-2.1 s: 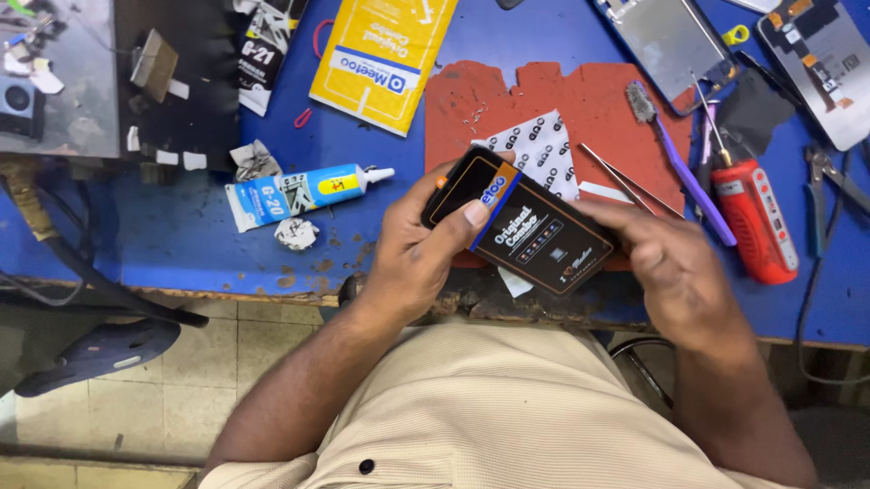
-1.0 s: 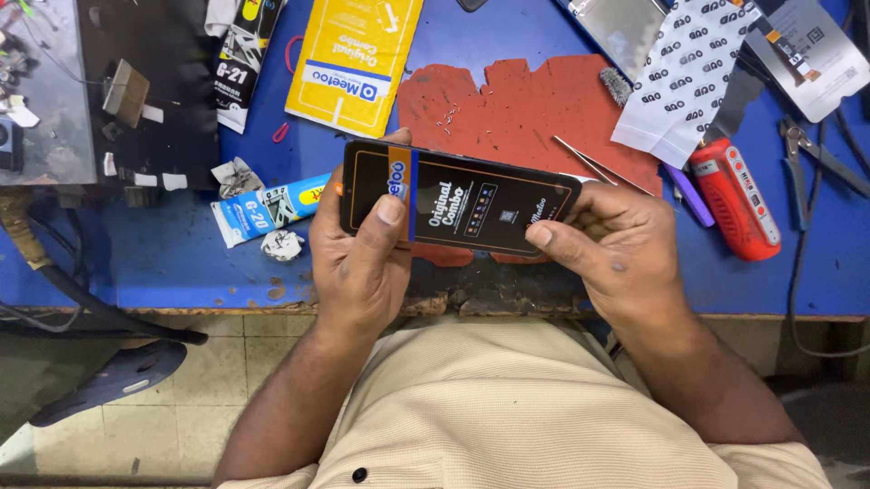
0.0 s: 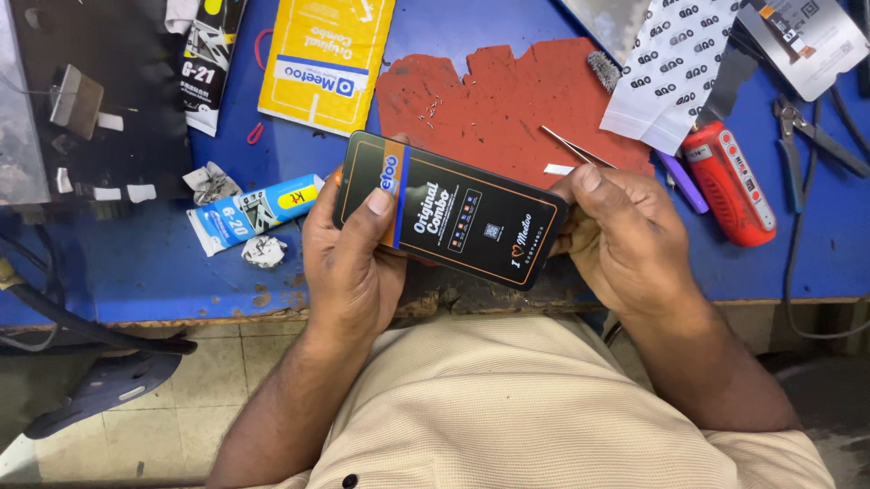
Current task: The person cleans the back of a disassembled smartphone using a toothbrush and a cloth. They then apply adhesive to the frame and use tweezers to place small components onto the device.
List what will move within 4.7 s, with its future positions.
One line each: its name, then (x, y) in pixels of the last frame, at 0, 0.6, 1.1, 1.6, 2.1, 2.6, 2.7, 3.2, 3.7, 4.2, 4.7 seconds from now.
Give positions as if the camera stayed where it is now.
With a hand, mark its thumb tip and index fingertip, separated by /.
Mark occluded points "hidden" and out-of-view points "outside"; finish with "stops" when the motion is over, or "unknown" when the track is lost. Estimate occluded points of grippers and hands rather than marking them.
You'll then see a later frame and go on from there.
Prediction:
disassembled black smartphone: (451, 211) (449, 209) (446, 212) (445, 225) (416, 224) (442, 242) (437, 243) (433, 235) (435, 231) stops
left hand: (379, 193)/(384, 150) (379, 208)/(372, 159) (378, 219)/(368, 171) (371, 211)/(387, 112) (307, 189)/(437, 138) (371, 200)/(455, 179) (365, 202)/(452, 173) (358, 196)/(448, 163) (374, 224)/(456, 193) (377, 232)/(459, 195) (390, 227)/(460, 210)
right hand: (599, 174)/(553, 209) (593, 193)/(550, 189) (546, 218)/(541, 195) (527, 268)/(518, 268) (445, 326)/(444, 291) (456, 229)/(455, 211) (470, 231)/(471, 216) (474, 233)/(483, 226) (463, 229)/(486, 206) (450, 231)/(461, 197) (451, 231)/(457, 200)

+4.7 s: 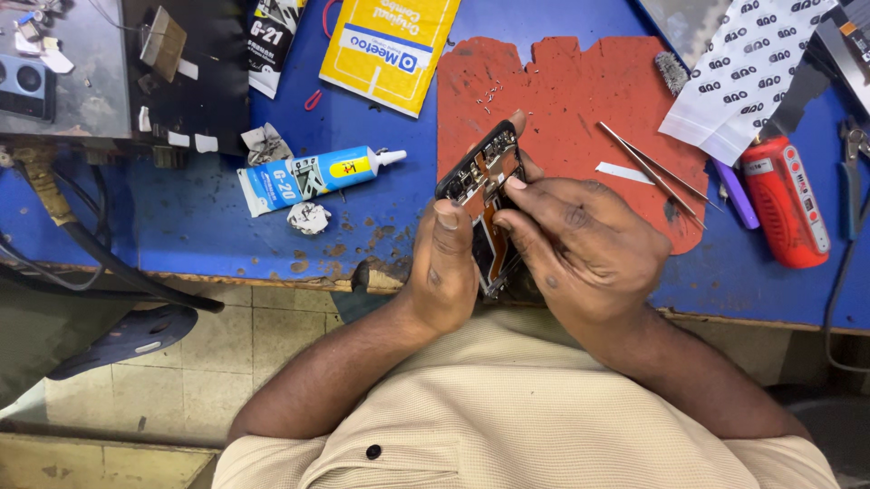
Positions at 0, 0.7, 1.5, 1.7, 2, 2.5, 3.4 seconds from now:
disassembled black smartphone: (489, 211) (482, 212) (466, 217) (467, 217) (466, 219) (482, 222) (489, 224)
left hand: (448, 202)/(511, 196) (454, 209)/(513, 155) (378, 176)/(478, 110) (382, 180)/(478, 114) (384, 178)/(479, 115) (414, 183)/(503, 127) (422, 187)/(501, 131)
right hand: (505, 214)/(518, 182) (502, 207)/(500, 175) (511, 266)/(497, 241) (510, 263)/(499, 235) (507, 264)/(495, 235) (526, 247)/(507, 213) (518, 247)/(504, 212)

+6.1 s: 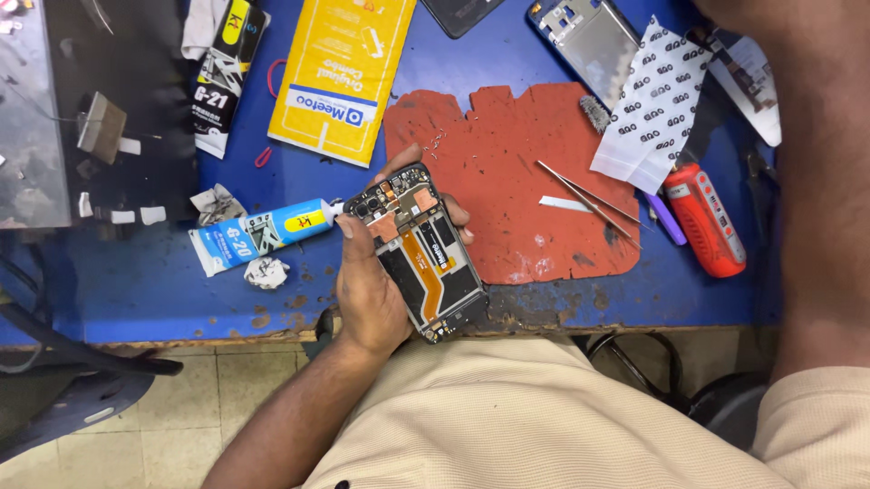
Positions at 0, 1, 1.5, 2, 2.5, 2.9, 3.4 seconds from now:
disassembled black smartphone: (419, 253) (394, 274) (398, 252) (432, 261) (432, 262) (428, 261) (384, 246)
metal tweezers: (587, 196) (587, 196) (587, 196) (638, 228) (571, 250) (642, 215) (582, 171)
left hand: (332, 220)/(415, 152) (298, 254)/(387, 162) (303, 241)/(392, 147) (345, 232)/(431, 159) (349, 231)/(434, 162) (338, 228)/(425, 158) (286, 235)/(370, 148)

